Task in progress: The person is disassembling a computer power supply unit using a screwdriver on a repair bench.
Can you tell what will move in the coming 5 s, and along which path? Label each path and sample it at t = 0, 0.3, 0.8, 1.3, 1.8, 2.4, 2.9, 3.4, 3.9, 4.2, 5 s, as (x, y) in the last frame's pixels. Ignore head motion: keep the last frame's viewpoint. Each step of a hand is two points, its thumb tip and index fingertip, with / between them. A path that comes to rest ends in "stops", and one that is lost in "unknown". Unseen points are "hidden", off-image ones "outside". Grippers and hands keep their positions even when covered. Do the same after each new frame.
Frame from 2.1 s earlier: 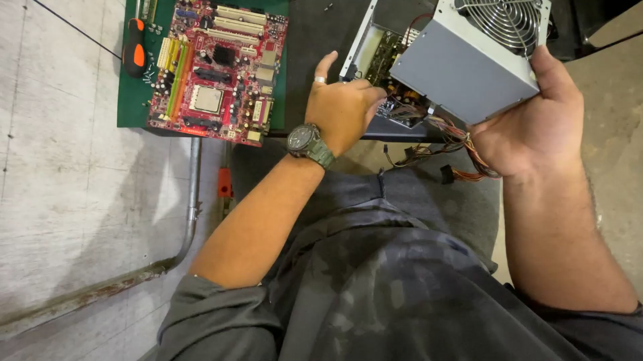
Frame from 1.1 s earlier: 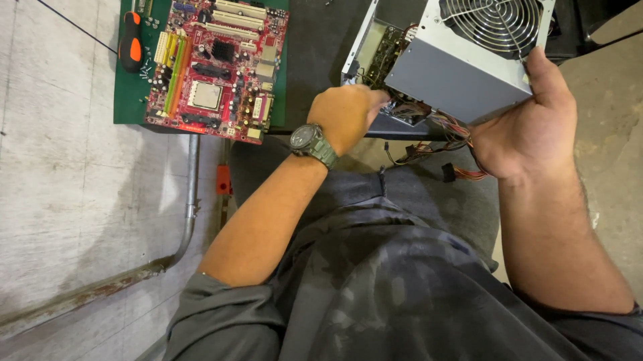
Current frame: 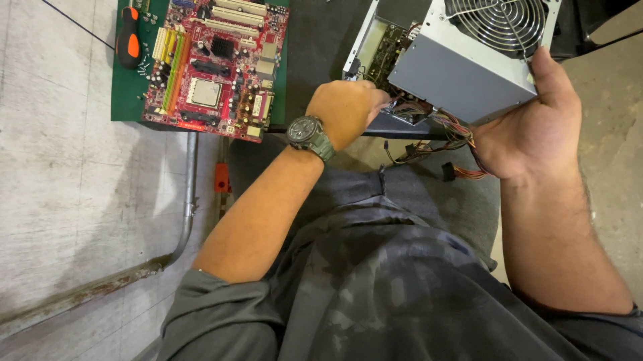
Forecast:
grey power supply cover with fan grille: (476, 55) (476, 55) (468, 52) (461, 54) (449, 59) (440, 57) (436, 56) (433, 53) (439, 47) (438, 43) (436, 43)
power supply base with circuit board and wires: (384, 58) (383, 57) (379, 54) (374, 55) (369, 59) (363, 59) (360, 55) (358, 52) (362, 43) stops
left hand: (379, 104)/(380, 106) (382, 103)/(384, 104) (382, 103)/(374, 110) (387, 123)/(390, 111) (380, 114)/(377, 112) (368, 105)/(366, 87) (361, 100)/(364, 83) (366, 103)/(362, 89) (356, 98)/(357, 93) (357, 102)/(360, 90) (359, 101)/(362, 89)
right hand: (538, 50)/(501, 34) (537, 54)/(502, 36) (527, 56)/(497, 38) (517, 59)/(486, 43) (504, 60)/(477, 53) (494, 58)/(468, 46) (490, 58)/(464, 45) (487, 58)/(462, 45) (489, 62)/(465, 50) (489, 63)/(464, 50) (484, 65)/(461, 47)

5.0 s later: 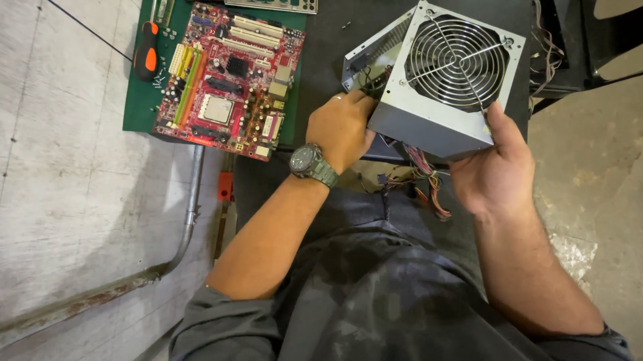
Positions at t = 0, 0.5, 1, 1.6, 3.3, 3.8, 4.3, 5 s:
grey power supply cover with fan grille: (448, 80) (454, 74) (452, 86) (449, 94) (445, 114) (449, 105) (458, 49) (461, 54)
power supply base with circuit board and wires: (374, 72) (381, 90) (378, 90) (375, 92) hidden hidden (392, 43) (396, 51)
left hand: (368, 127)/(372, 116) (398, 145)/(386, 151) (395, 142)/(396, 143) (380, 123)/(387, 122) unknown
right hand: (494, 107)/(473, 86) (517, 93)/(478, 82) (511, 96)/(485, 94) (509, 97)/(482, 79) (478, 104)/(457, 82) (497, 94)/(472, 75) (503, 89)/(485, 102) (498, 88)/(476, 109)

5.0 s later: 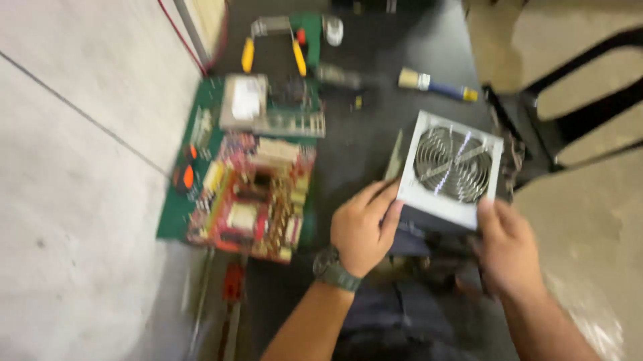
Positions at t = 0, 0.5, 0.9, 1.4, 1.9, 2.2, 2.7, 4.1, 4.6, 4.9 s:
grey power supply cover with fan grille: (449, 175) (437, 171) (436, 173) (433, 175) (424, 178) (424, 175) (426, 174) (425, 175) (425, 178) (422, 183)
left hand: (400, 201)/(402, 179) (392, 189)/(392, 181) (395, 190)/(390, 191) (394, 190)/(385, 193) (377, 184)/(378, 174) (366, 159)/(390, 141) (375, 168)/(391, 143) (382, 182)/(385, 159) (436, 234)/(393, 166) (395, 230)/(383, 169)
right hand: (484, 198)/(469, 213) (461, 197)/(452, 204) (465, 197)/(467, 208) (471, 182)/(478, 206) (462, 188)/(473, 163) (445, 231)/(475, 151) (442, 239)/(479, 150) (436, 242)/(477, 159) (459, 207)/(467, 164) (474, 206)/(470, 176)

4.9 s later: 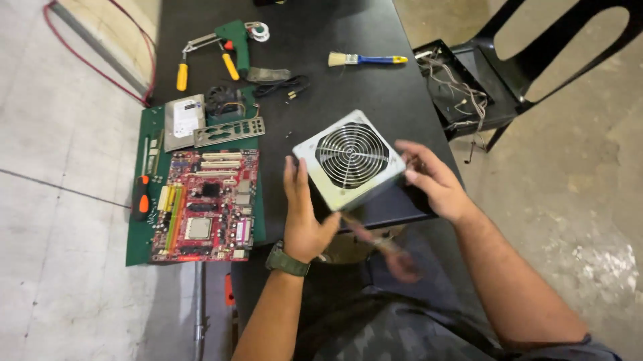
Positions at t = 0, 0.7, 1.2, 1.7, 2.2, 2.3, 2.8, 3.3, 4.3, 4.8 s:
left hand: (336, 213)/(302, 159) (303, 178)/(299, 144) (290, 156)/(295, 151) (299, 151)/(296, 155) (306, 155)/(300, 163) (303, 158)/(300, 171) (300, 161)/(286, 187) (303, 165)/(301, 177) (301, 162)/(297, 162) (307, 177)/(294, 162)
right hand: (407, 172)/(399, 144) (398, 166)/(390, 141) (374, 187)/(395, 130) (377, 144)/(374, 148) (374, 139)/(375, 144) (374, 139)/(375, 145) (374, 139)/(375, 148) (374, 139)/(376, 152) (374, 172)/(371, 156) (383, 169)/(377, 153)

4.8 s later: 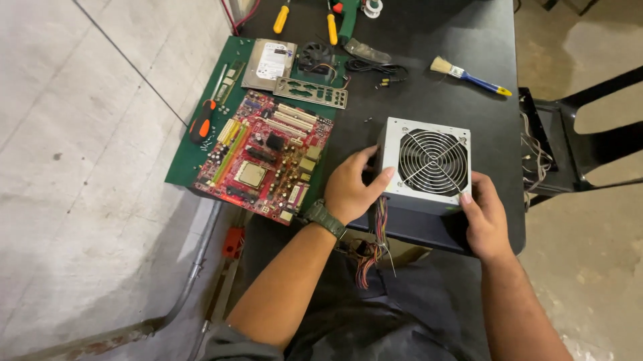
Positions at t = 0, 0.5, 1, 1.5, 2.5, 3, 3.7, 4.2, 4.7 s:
left hand: (392, 170)/(376, 149) (350, 148)/(375, 148) (377, 171)/(374, 145) (387, 170)/(381, 146) (394, 158)/(388, 144) (395, 159)/(385, 137) (400, 192)/(396, 159) (399, 192)/(395, 152) (337, 178)/(344, 172)
right hand: (466, 192)/(461, 174) (494, 189)/(480, 169) (573, 153)/(551, 166) (591, 177)/(529, 197) (466, 182)/(477, 148) (468, 186)/(484, 153) (458, 162)/(468, 125) (463, 168)/(463, 150) (466, 169)/(466, 149)

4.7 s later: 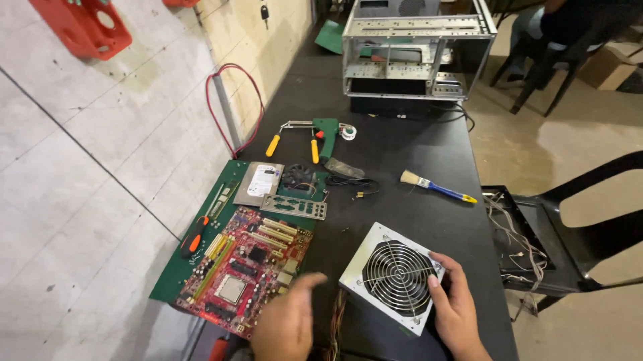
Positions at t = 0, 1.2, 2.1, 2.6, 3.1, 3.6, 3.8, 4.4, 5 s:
orange and black screwdriver: (199, 228) (206, 217) (439, 317) (520, 310) (536, 329) (490, 346) (478, 355) (484, 359) (425, 335)
small screw: (343, 231) (343, 231) (343, 231) (345, 231) (347, 235) (355, 288) (360, 315) (353, 309) (347, 303)
left hand: (306, 291)/(315, 284) (193, 235)/(193, 247) (420, 328)/(407, 342) (338, 230)/(335, 234) (345, 235)/(342, 237) (353, 305)/(357, 322) (354, 309)/(360, 327) (355, 308)/(364, 317) (338, 295)/(353, 298)
right hand: (434, 278)/(433, 257) (439, 276)/(439, 255) (432, 360)/(437, 327) (522, 349)/(535, 318) outside/(550, 325) outside/(494, 342) outside/(485, 351) outside/(493, 353) (463, 335)/(434, 327)

